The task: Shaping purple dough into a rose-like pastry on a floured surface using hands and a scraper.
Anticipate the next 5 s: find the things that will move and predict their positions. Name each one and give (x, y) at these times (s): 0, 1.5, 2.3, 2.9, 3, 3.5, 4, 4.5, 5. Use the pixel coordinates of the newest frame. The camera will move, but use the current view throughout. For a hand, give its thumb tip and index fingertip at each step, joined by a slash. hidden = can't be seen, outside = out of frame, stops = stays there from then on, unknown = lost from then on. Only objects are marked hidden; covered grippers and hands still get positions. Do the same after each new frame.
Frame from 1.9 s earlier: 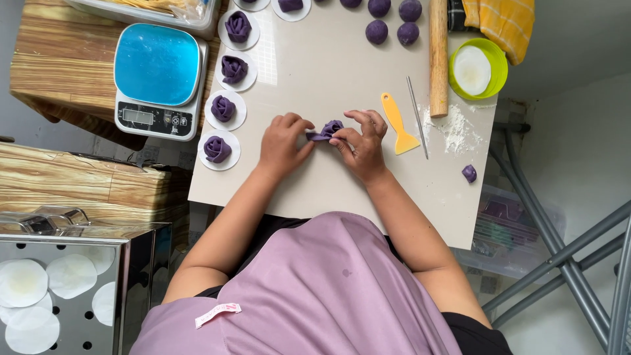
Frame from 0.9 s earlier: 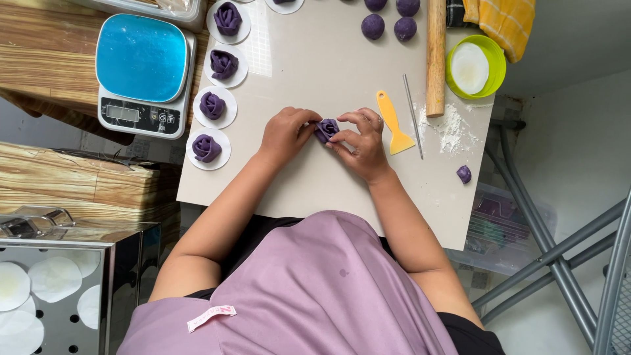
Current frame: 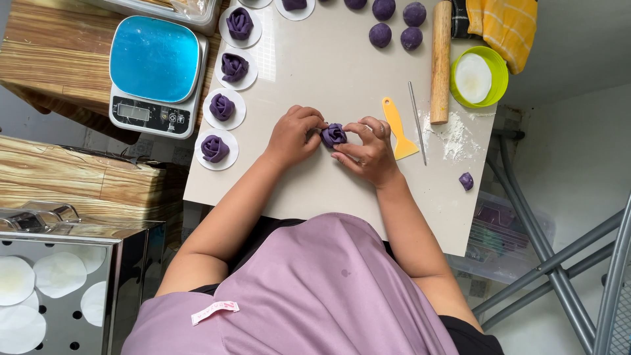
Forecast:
round white paper liner: (473, 78) (473, 78) (473, 78) (470, 76) (471, 78) (398, 76) (355, 91) stops
yellow plastic scraper: (398, 129) (398, 129) (398, 129) (398, 129) (398, 129) (398, 129) (391, 118) (371, 144) (393, 123)
left hand: (317, 132)/(322, 129) (332, 152)/(339, 110) (334, 155)/(336, 109) (333, 156)/(335, 114) (334, 156)/(335, 114) (331, 157)/(336, 116) (325, 153)/(333, 115) stops
right hand: (333, 151)/(340, 150) (339, 142)/(350, 145) (427, 100)/(433, 106) (464, 87)/(489, 78) (470, 92)/(488, 81) (410, 82)/(427, 69) (380, 121)/(396, 106) (371, 154)/(377, 143) (395, 118)/(412, 112)

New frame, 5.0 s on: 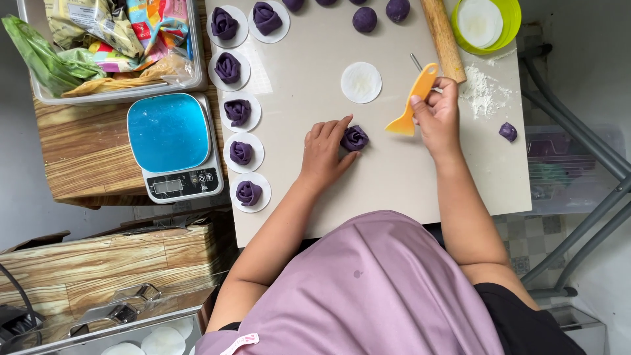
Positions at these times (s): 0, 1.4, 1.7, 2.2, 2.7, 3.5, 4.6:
purple dough rose: (355, 139) (354, 140) (354, 141) (354, 146) (355, 149) (359, 96) (363, 89)
yellow plastic scraper: (414, 102) (375, 107) (375, 109) (376, 113) (373, 117) (406, 95) (419, 95)
left hand: (354, 154)/(349, 118) (353, 155)/(347, 130) (353, 157)/(348, 131) (352, 159)/(350, 135) (358, 160)/(354, 138) (369, 104)/(353, 91) (366, 100)/(351, 72)
right hand: (415, 97)/(431, 84) (373, 105)/(381, 96) (373, 110)/(381, 100) (372, 118)/(380, 108) (367, 124)/(376, 114) (408, 93)/(434, 73) (418, 91)/(444, 74)

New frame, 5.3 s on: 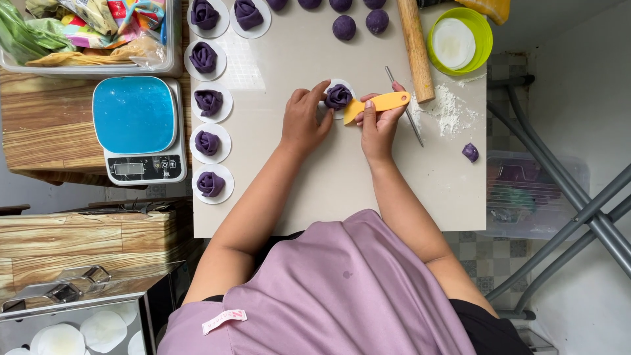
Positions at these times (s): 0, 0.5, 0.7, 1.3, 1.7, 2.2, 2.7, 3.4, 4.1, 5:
purple dough rose: (338, 97) (339, 97) (339, 98) (335, 100) (335, 101) (333, 101) (263, 71) (251, 65) (236, 56) (241, 55)
round white paper liner: (338, 99) (339, 100) (338, 101) (335, 101) (336, 101) (334, 102) (266, 72) (254, 67) (238, 59) (243, 59)
yellow plastic scraper: (376, 106) (382, 107) (388, 107) (380, 105) (380, 106) (384, 106) (383, 106) (378, 107) stops
left hand: (328, 111)/(328, 83) (325, 108)/(326, 85) (325, 109)/(326, 86) (327, 113)/(329, 90) (326, 113)/(328, 94) (326, 115)/(327, 91) (266, 86)/(251, 65) (293, 91)/(274, 76) (292, 88)/(271, 71) (306, 91)/(282, 63)
right hand: (370, 102)/(393, 86) (378, 103)/(404, 89) (385, 102)/(410, 90) (374, 102)/(397, 87) (376, 102)/(399, 88) (383, 101)/(407, 90) (381, 103)/(402, 90) (376, 103)/(399, 89) stops

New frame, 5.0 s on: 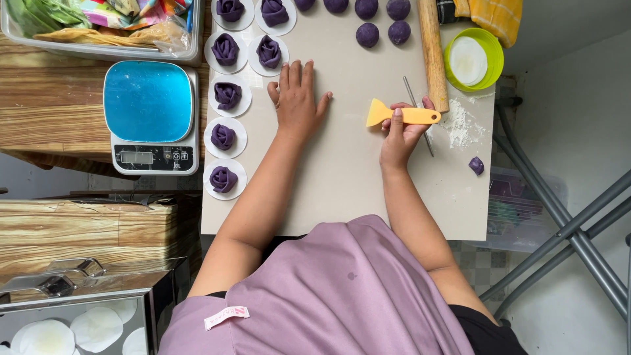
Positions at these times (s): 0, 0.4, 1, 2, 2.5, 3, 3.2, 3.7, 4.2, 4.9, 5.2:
yellow plastic scraper: (401, 115) (403, 115) (402, 115) (402, 114) (403, 115) (395, 112) (386, 112) (373, 95) (375, 64) (375, 60) (385, 48)
left hand: (329, 93)/(309, 63) (333, 95)/(311, 62) (336, 98)/(309, 58) (337, 95)/(308, 59) (337, 97)/(313, 66) (319, 95)/(332, 79) (326, 93)/(334, 81) (335, 91)/(338, 84) stops
right hand: (400, 111)/(423, 100) (400, 111)/(423, 100) (400, 110)/(423, 99) (400, 109)/(422, 98) (400, 109)/(422, 98) (395, 109)/(409, 100) (375, 113)/(387, 112) (362, 95)/(368, 94) (366, 65)/(368, 61) (367, 66)/(373, 62) (376, 56)/(379, 52)

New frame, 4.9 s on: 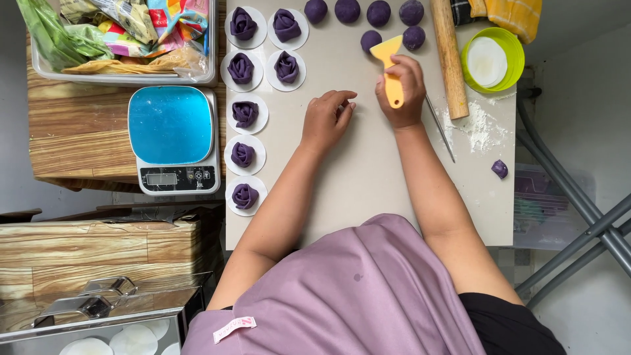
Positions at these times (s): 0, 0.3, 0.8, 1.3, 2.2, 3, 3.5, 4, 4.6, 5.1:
yellow plastic scraper: (390, 69) (399, 56) (389, 65) (402, 51) (383, 69) (401, 49) (393, 46) (377, 59) stops
purple dough ball: (371, 41) (370, 47) (372, 48) (368, 48) (347, 76) (348, 82) (349, 88) (349, 95) (351, 96) (335, 90)
left hand: (350, 106)/(355, 98) (350, 105)/(355, 98) (347, 102)/(346, 82) (347, 102)/(345, 82) (347, 100)/(339, 72) (353, 110)/(343, 73) (352, 110)/(346, 79) (352, 108)/(346, 78) (353, 109)/(349, 86) (331, 96)/(330, 66)
right hand: (382, 76)/(389, 72) (391, 64)/(394, 60) (374, 78)/(377, 76) (404, 59)/(401, 51) (390, 66)/(381, 62) (399, 59)/(405, 42) (391, 63)/(396, 47) (392, 66)/(394, 50) (393, 65)/(393, 51) (339, 92)/(333, 74)

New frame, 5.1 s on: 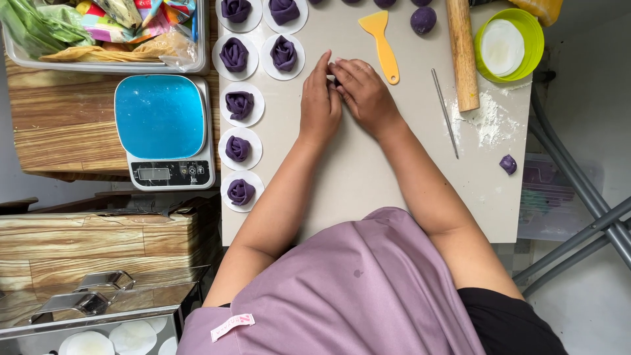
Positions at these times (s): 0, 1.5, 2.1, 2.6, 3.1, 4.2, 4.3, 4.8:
purple dough ball: (334, 83) (379, 132) (383, 162) (380, 141) (403, 160) (391, 131) (396, 144) (385, 129)
left hand: (330, 88)/(329, 55) (339, 90)/(339, 68) (340, 89)/(338, 69) (341, 89)/(339, 69) (342, 90)/(341, 72) (343, 93)/(344, 78) stops
right hand: (338, 86)/(332, 65) (362, 122)/(375, 117) (362, 157)/(361, 139) (362, 130)/(363, 108) (387, 152)/(389, 149) (375, 123)/(386, 128) (380, 136)/(391, 142) (359, 125)/(385, 116)

